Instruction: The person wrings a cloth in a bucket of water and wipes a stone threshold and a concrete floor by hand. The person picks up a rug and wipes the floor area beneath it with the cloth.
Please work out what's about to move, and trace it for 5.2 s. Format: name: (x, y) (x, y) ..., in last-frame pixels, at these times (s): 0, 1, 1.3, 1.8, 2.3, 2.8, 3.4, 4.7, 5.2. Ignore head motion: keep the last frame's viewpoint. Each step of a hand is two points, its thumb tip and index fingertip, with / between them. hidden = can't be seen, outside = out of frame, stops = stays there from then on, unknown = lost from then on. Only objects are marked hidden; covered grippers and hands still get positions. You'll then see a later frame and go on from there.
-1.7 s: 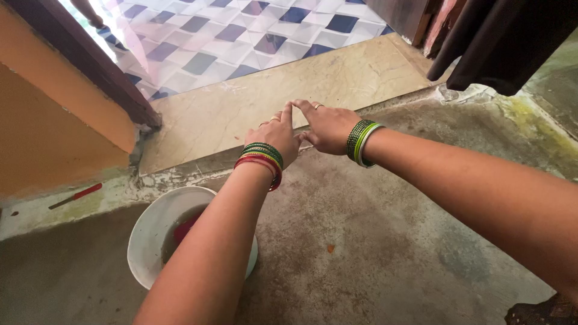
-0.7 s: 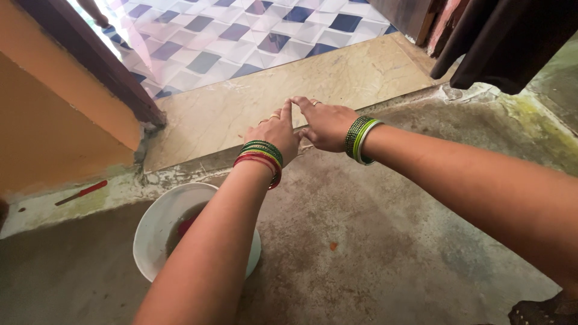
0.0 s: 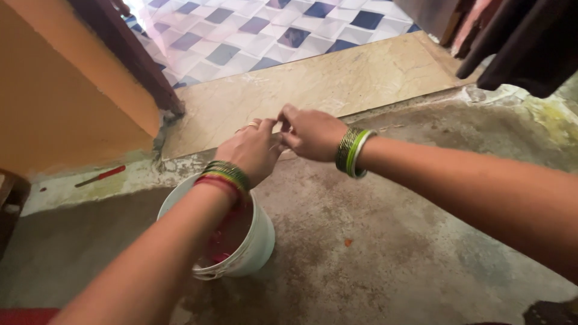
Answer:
maroon cloth: (219, 244) (222, 237) (211, 220) (206, 214) (208, 194) (205, 229) (225, 227) (174, 180) (176, 179)
left hand: (280, 146)/(272, 123) (231, 223)/(231, 209) (216, 201)/(224, 189) (199, 190)/(215, 192) (241, 230)/(208, 172) (233, 228)/(231, 197) (216, 205)/(209, 201) (196, 169)/(193, 173) (202, 167)/(198, 171)
right hand: (281, 137)/(284, 124) (232, 226)/(232, 223) (220, 222)/(211, 186) (212, 215)/(200, 191) (211, 196)/(213, 165) (200, 223)/(165, 215) (229, 221)/(224, 203) (198, 208)/(205, 201) (202, 215)/(213, 197)

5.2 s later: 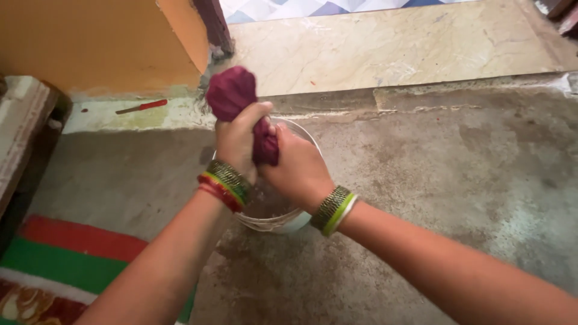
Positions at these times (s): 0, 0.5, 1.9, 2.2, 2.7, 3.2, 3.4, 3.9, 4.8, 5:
maroon cloth: (244, 110) (214, 138) (233, 23) outside (328, 20) (312, 8) outside outside (435, 11) (414, 9)
left hand: (267, 103)/(261, 107) (219, 115)/(224, 119) (234, 4)/(228, 18) (292, 8)/(273, 9) (314, 24)/(301, 10) outside outside outside (277, 65)/(267, 33) (279, 60)/(269, 28)
right hand: (258, 157)/(271, 140) (236, 174)/(233, 136) (268, 27)/(267, 24) outside (359, 12)/(357, 8) (325, 13)/(323, 14) outside outside outside outside

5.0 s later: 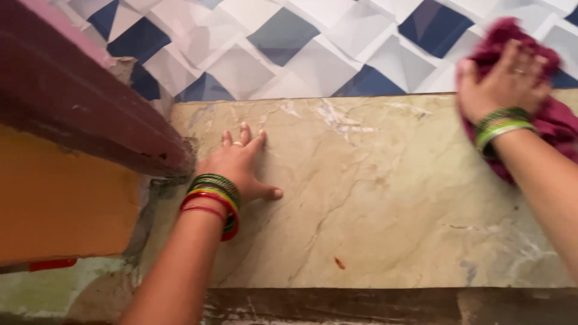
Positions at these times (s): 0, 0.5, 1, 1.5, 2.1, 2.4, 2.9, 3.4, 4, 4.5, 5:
maroon cloth: (519, 95) (297, 135) (264, 206) (263, 225) (221, 239) (276, 183) outside (294, 106) outside (556, 151) (433, 261)
left hand: (278, 201)/(261, 129) (247, 210)/(212, 136) (185, 244)/(175, 204) (173, 262)/(168, 222) (180, 248)/(160, 210) (241, 227)/(222, 194) (317, 216)/(282, 138) (318, 215)/(271, 119) (444, 194)/(431, 112) (379, 147)/(371, 105) (378, 198)/(377, 158)
right hand: (465, 65)/(521, 39) (229, 165)/(219, 126) (177, 254)/(169, 197) (181, 281)/(166, 245) (216, 250)/(218, 214) (271, 227)/(265, 198) outside (290, 135)/(283, 116) outside (519, 173)/(541, 148) (377, 286)/(373, 260)

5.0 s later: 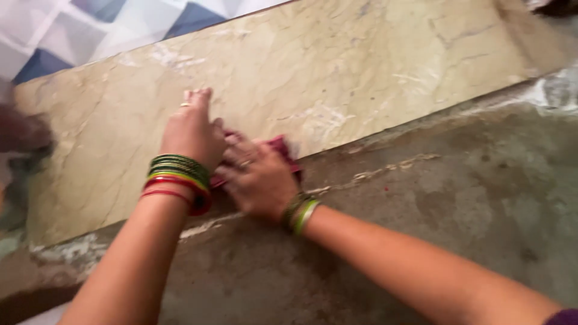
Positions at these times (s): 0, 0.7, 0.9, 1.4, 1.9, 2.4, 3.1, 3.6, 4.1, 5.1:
maroon cloth: (271, 155) (446, 15) (456, 1) (526, 59) (532, 52) (305, 124) (275, 140) (150, 227) (154, 258) (416, 172)
left hand: (217, 119)/(206, 87) (400, 115)/(383, 49) (413, 116)/(385, 47) (413, 117)/(426, 60) (407, 114)/(417, 61) (234, 129)/(245, 102) (139, 197)/(139, 163) (60, 262)/(60, 220) (70, 260)/(64, 221) (261, 175)/(252, 128)
right hand: (229, 186)/(223, 168) (435, 36)/(451, 9) (446, 18)/outside (493, 77)/(549, 54) (505, 55)/(557, 33) (291, 150)/(297, 116) (241, 131)/(240, 91) (126, 283)/(103, 255) (161, 281)/(122, 265) (406, 156)/(444, 139)

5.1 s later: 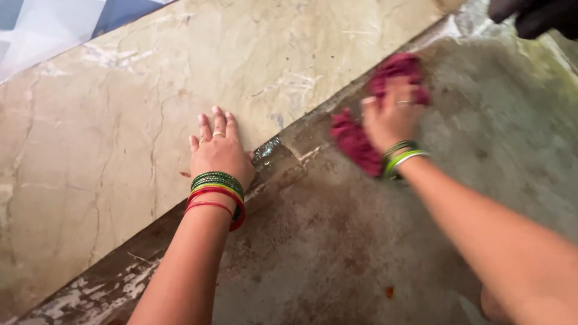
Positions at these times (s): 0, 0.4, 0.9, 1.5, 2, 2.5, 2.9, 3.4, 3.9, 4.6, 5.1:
maroon cloth: (379, 113) (296, 177) (466, 149) (456, 77) (516, 111) (428, 58) (474, 60) outside outside (475, 157) (559, 147)
left hand: (248, 154)/(225, 110) (236, 140)/(227, 106) (397, 142)/(386, 109) (393, 158)/(383, 96) (413, 138)/(409, 95) (433, 135)/(416, 59) (427, 136)/(431, 88) (504, 143)/(514, 114) (506, 174)/(515, 144) (480, 162)/(484, 124) (573, 160)/outside
right hand: (369, 101)/(394, 78) (275, 202)/(298, 145) (476, 151)/(488, 123) (432, 94)/(449, 71) (515, 128)/(518, 107) (421, 91)/(419, 62) (478, 59)/(490, 27) outside outside (489, 152)/(487, 128) (537, 162)/(539, 140)

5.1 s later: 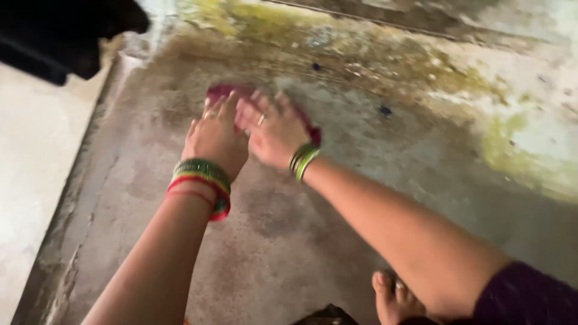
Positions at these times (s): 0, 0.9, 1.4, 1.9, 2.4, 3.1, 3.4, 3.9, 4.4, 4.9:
maroon cloth: (262, 107) (512, 116) (224, 151) (164, 271) (187, 190) outside (203, 192) (184, 263) outside outside
left hand: (245, 130)/(233, 89) (332, 121)/(331, 82) (206, 204)/(185, 173) (108, 308)/(66, 303) outside outside (149, 298)/(119, 283) (139, 323)/(108, 310) outside outside
right hand: (251, 136)/(237, 117) (461, 137)/(497, 121) (212, 190)/(206, 161) (159, 255)/(148, 248) (178, 185)/(157, 156) outside (185, 183)/(170, 172) (195, 293)/(168, 259) outside outside

